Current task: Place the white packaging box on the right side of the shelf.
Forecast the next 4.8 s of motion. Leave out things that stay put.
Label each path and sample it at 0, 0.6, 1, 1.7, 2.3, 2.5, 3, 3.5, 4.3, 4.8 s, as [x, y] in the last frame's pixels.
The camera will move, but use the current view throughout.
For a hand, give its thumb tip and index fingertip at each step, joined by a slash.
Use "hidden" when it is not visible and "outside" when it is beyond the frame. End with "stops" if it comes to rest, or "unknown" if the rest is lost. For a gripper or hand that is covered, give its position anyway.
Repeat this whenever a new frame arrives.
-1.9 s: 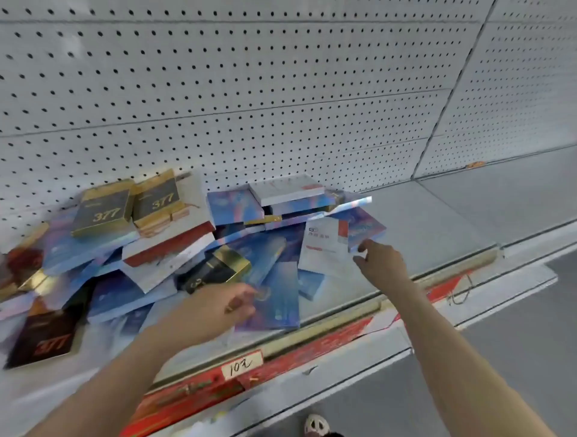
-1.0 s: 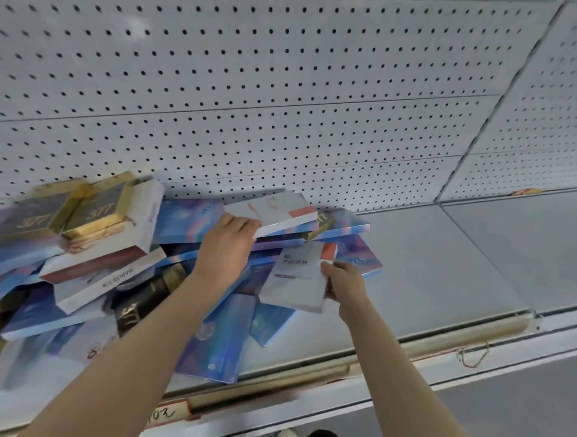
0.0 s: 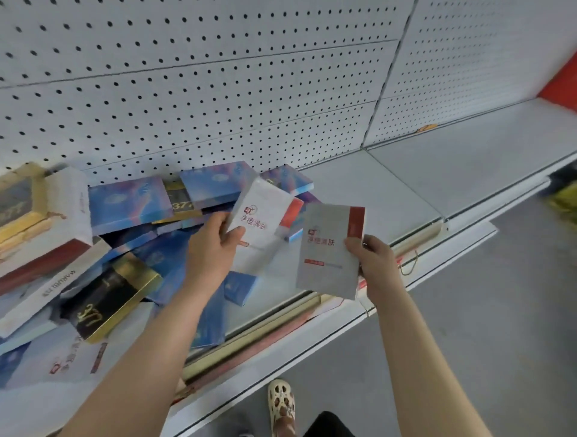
white box with red corner: [330, 250] [481, 321] outside outside outside outside outside outside outside outside
white box with red corner: [261, 223] [392, 280] [548, 244] outside outside outside outside outside outside outside
left hand: [239, 227]/[232, 218] [354, 264]/[360, 266] [494, 235]/[497, 237] outside outside outside [576, 102]/[570, 102] [557, 103]/[551, 104] [566, 105]/[562, 104] [563, 105]/[553, 96]
right hand: [346, 241]/[346, 244] [497, 324]/[488, 319] outside outside outside outside outside [563, 83]/[558, 83] outside/[576, 85] [569, 83]/[566, 73]

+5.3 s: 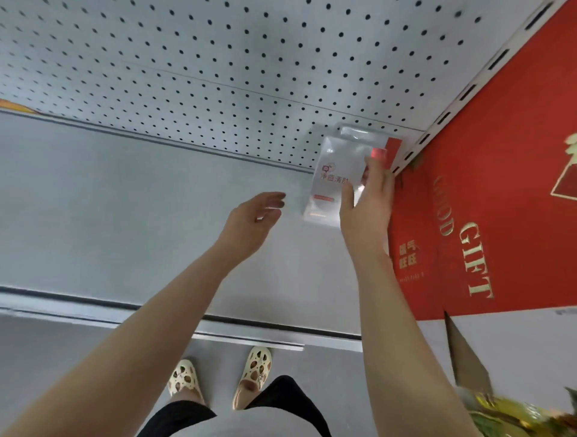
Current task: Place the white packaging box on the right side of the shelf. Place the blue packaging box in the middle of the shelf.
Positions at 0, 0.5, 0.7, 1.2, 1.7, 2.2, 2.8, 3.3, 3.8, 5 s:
left hand: [276, 211]/[285, 195] outside outside outside outside outside outside outside outside outside
right hand: [347, 186]/[365, 162] [59, 268]/[68, 254] outside outside outside outside outside outside outside outside

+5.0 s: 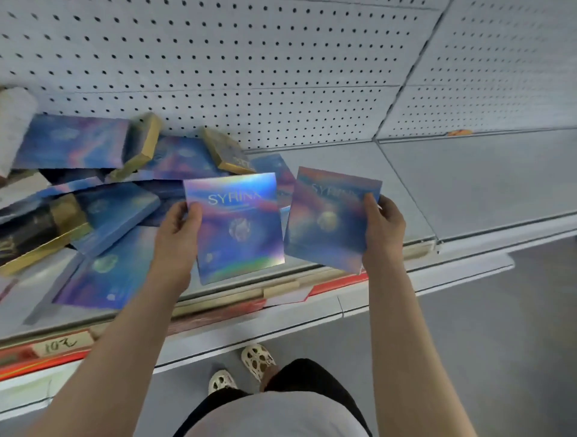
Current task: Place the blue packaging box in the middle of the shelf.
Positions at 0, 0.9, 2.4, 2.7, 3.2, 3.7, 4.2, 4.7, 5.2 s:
blue holographic SYRINX box: [235, 227] [533, 315] outside outside outside outside outside outside outside
blue holographic SYRINX box: [331, 219] outside outside outside outside outside outside stops
left hand: [198, 200]/[205, 206] [498, 274]/[504, 283] outside outside outside outside outside outside outside
right hand: [370, 196]/[363, 198] outside outside outside outside outside outside outside outside

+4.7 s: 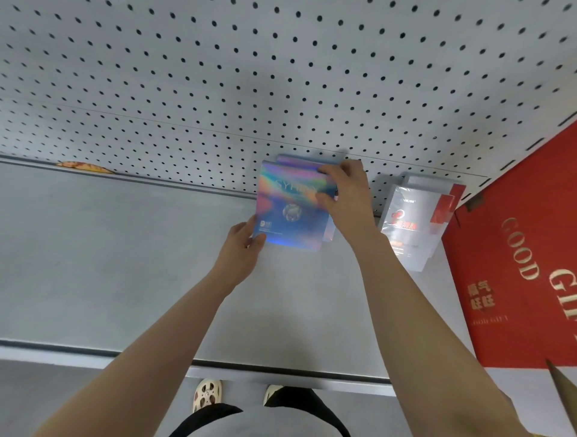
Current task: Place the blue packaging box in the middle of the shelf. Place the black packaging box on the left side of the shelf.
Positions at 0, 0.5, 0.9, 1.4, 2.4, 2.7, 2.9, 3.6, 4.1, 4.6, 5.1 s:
left hand: [261, 234]/[259, 210] [237, 238]/[241, 225] [74, 359]/[85, 341] outside outside outside outside outside outside outside outside
right hand: [322, 198]/[320, 173] [311, 201]/[312, 180] [176, 300]/[176, 279] outside outside outside outside outside outside outside outside

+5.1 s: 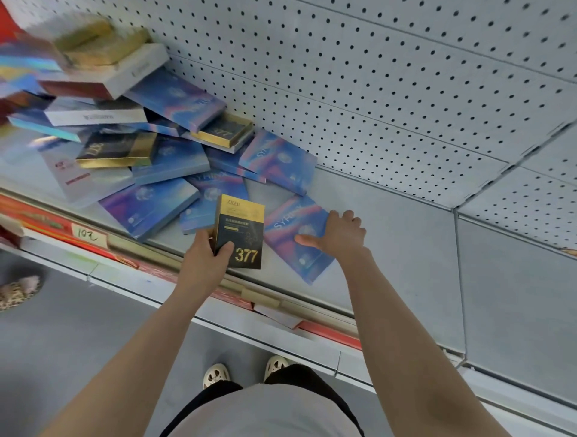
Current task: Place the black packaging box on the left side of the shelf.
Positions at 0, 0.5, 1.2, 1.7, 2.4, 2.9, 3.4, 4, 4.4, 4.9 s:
blue holographic SYRINX box: [300, 237] [294, 240] [393, 336] outside outside outside outside outside outside outside
black and gold 377 box: [240, 232] [231, 232] [300, 278] outside outside outside outside outside outside outside
left hand: [229, 242]/[217, 235] [222, 243]/[212, 233] [286, 275]/[288, 263] [479, 408]/[472, 391] outside outside outside outside outside outside
right hand: [295, 237]/[333, 223] [312, 216]/[315, 223] [433, 356]/[426, 363] outside outside outside outside outside outside outside

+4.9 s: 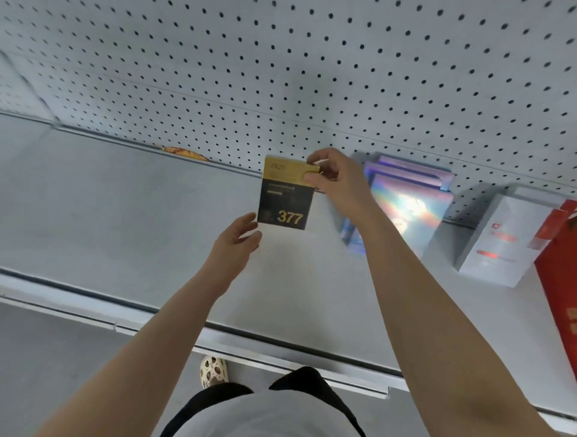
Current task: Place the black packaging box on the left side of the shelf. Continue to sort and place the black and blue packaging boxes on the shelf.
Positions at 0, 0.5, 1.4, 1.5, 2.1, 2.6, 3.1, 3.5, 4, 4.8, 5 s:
black and gold 377 box: [288, 192] [274, 164] [275, 167] [275, 167] hidden hidden hidden hidden hidden hidden hidden
left hand: [257, 234]/[255, 215] [253, 198]/[254, 178] [200, 242]/[205, 226] [170, 268]/[175, 251] outside outside outside outside outside outside outside
right hand: [304, 177]/[308, 164] [296, 157]/[295, 146] [262, 205]/[259, 197] [236, 231]/[233, 222] outside outside outside outside outside outside outside

